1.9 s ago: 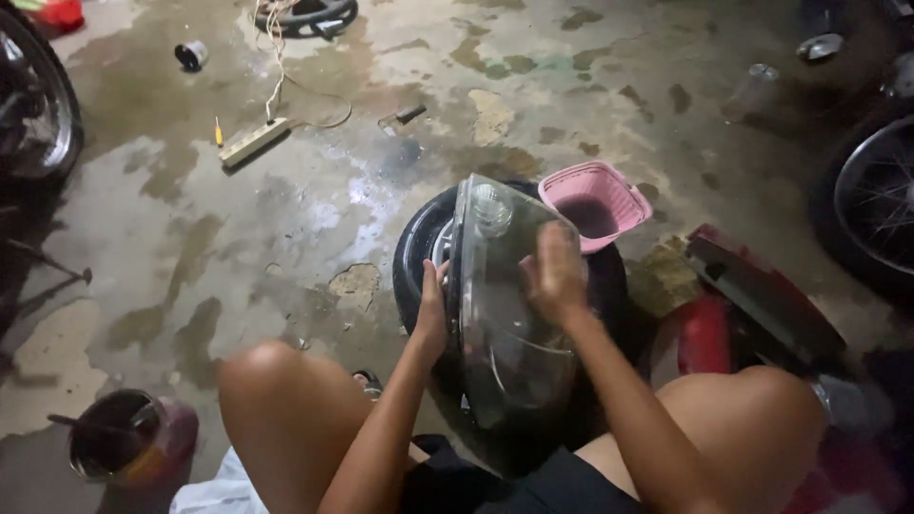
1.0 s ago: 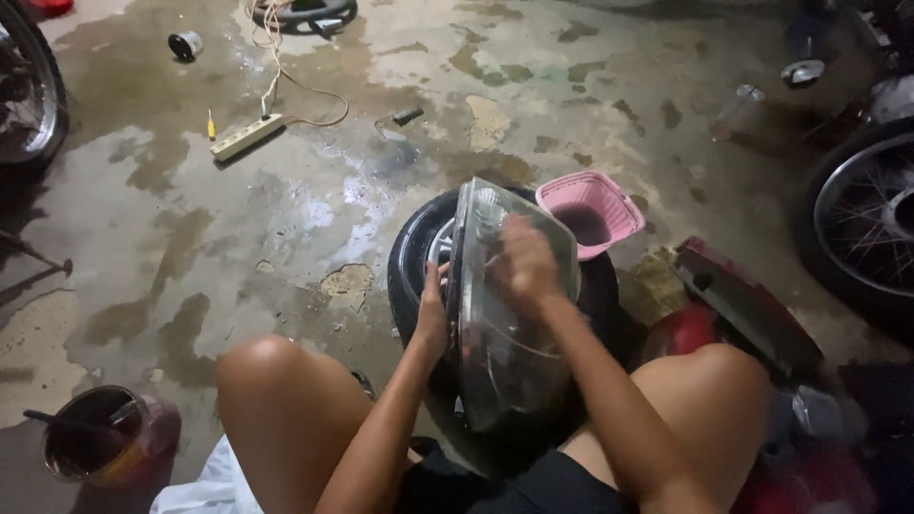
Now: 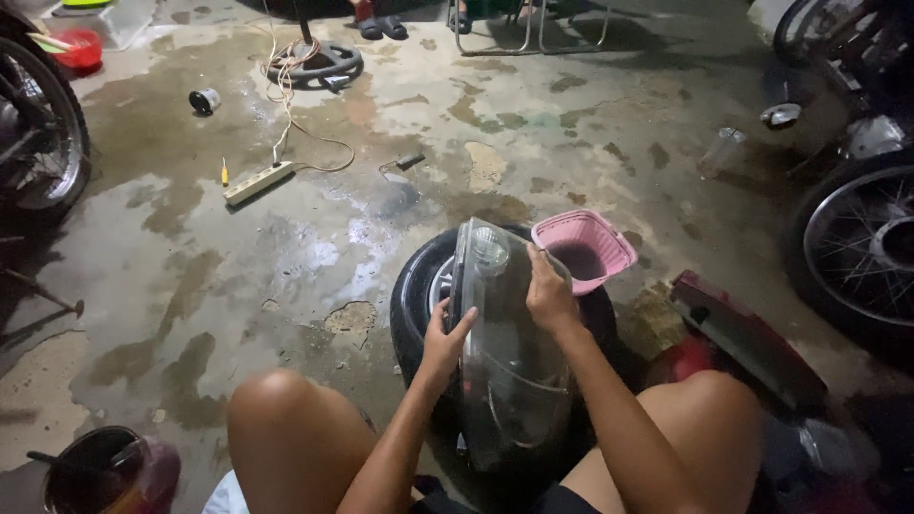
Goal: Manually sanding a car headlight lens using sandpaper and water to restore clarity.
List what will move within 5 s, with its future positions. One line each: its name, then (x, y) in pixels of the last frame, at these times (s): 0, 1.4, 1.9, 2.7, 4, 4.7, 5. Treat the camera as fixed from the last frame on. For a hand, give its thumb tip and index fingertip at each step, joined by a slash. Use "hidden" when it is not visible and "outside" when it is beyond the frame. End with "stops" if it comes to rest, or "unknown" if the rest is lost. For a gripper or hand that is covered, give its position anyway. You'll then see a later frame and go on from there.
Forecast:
clear car headlight: (511, 347) (514, 352) (513, 351) (513, 347) (509, 319) (515, 331) (513, 337)
small dark piece of sandpaper: hidden (548, 279) (548, 281) hidden (575, 250) (551, 257) (538, 260)
right hand: (538, 273)/(528, 243) (530, 272)/(536, 266) (537, 274)/(536, 267) (556, 276)/(544, 251) (566, 246)/(579, 243) (550, 224)/(530, 193) (541, 305)/(513, 256)

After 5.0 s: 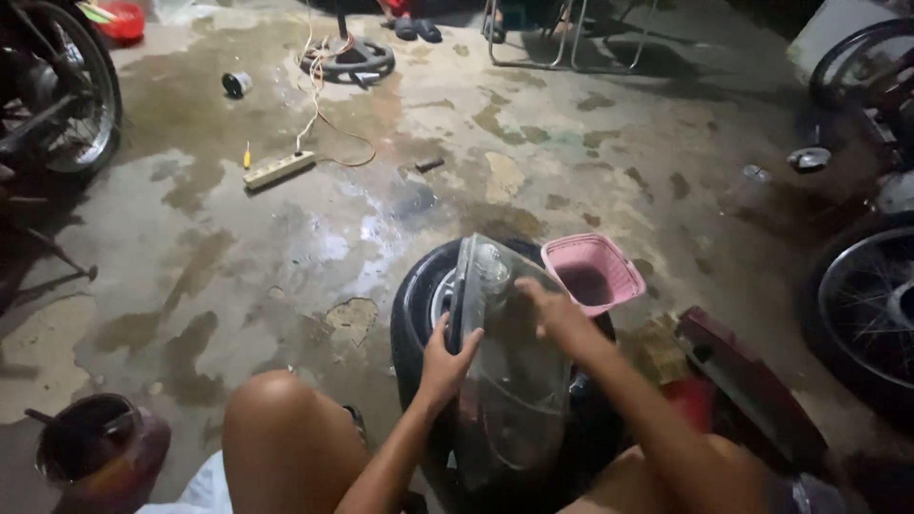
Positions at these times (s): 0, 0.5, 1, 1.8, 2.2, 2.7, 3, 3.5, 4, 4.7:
small dark piece of sandpaper: (547, 283) (518, 292) hidden hidden hidden hidden (466, 281) (501, 281) hidden hidden
left hand: (481, 326)/(448, 309) (470, 321)/(452, 312) (458, 317)/(450, 309) (464, 322)/(454, 311) (457, 321)/(450, 311) (457, 318)/(447, 309) (450, 314)/(443, 306) (435, 313)/(449, 309) (412, 308)/(451, 309) (417, 313)/(458, 310)
right hand: (546, 331)/(521, 278) (517, 309)/(516, 277) (463, 324)/(461, 282) (469, 269)/(482, 229) (470, 264)/(478, 230) (449, 309)/(455, 257) (445, 338)/(443, 282) (495, 315)/(494, 278) (467, 352)/(466, 308) (482, 363)/(469, 330)

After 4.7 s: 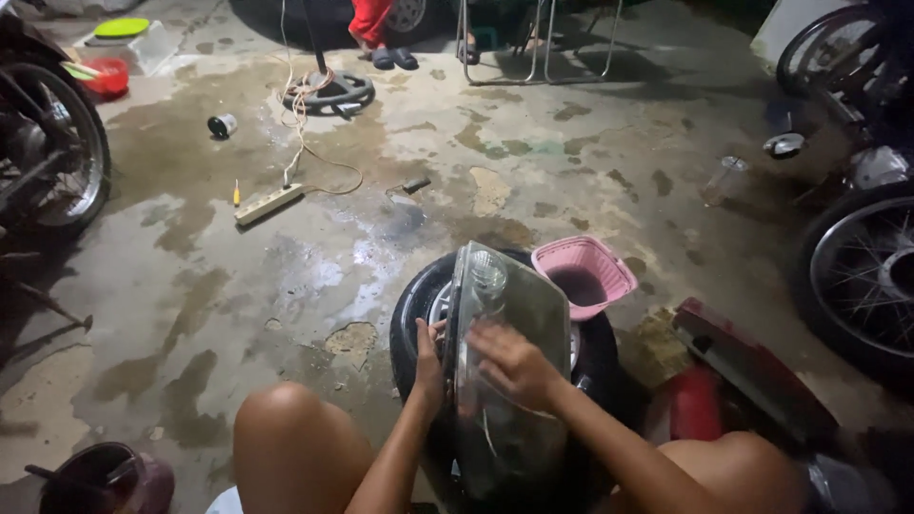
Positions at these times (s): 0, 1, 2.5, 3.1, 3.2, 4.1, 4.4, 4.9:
small dark piece of sandpaper: hidden hidden (476, 331) (486, 313) hidden hidden hidden hidden
left hand: (416, 324)/(456, 319) (418, 314)/(451, 314) (420, 313)/(454, 314) (420, 320)/(456, 317) (421, 320)/(456, 320) (428, 321)/(462, 321) (432, 311)/(455, 314) (438, 306)/(446, 309)
right hand: (482, 367)/(468, 335) (459, 414)/(457, 377) (465, 396)/(461, 348) (472, 378)/(474, 323) (462, 414)/(457, 355) (481, 427)/(464, 402) (464, 444)/(456, 401) (476, 379)/(480, 328)

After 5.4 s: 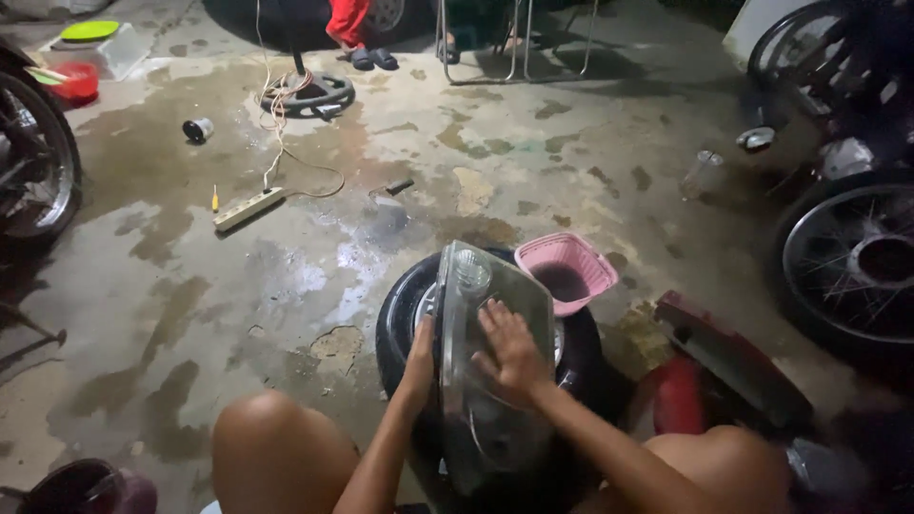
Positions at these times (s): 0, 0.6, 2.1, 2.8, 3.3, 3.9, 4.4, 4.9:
left hand: (425, 323)/(435, 312) (422, 320)/(435, 313) (423, 308)/(428, 310) (457, 321)/(431, 316) (458, 322)/(430, 314) (462, 326)/(430, 313) (469, 341)/(431, 309) (473, 354)/(433, 308)
right hand: (474, 356)/(480, 311) (458, 440)/(448, 408) (460, 380)/(467, 322) (487, 339)/(487, 296) (514, 298)/(523, 269) (456, 368)/(458, 303) (459, 343)/(464, 299) (444, 378)/(440, 317)

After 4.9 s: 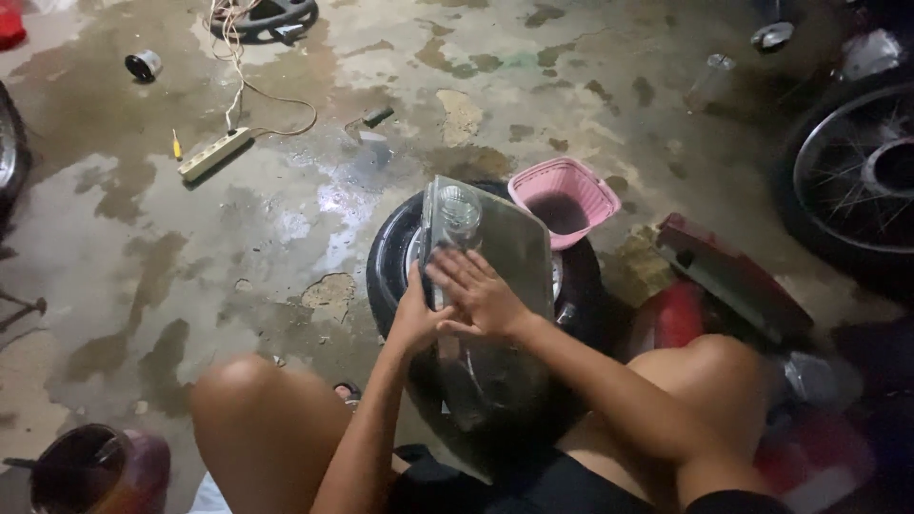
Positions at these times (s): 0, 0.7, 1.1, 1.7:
left hand: (461, 303)/(416, 258) (422, 264)/(415, 259) (423, 262)/(417, 260) (422, 272)/(412, 269)
right hand: (432, 330)/(424, 267) (433, 291)/(447, 229) (429, 287)/(425, 229) (430, 242)/(429, 207)

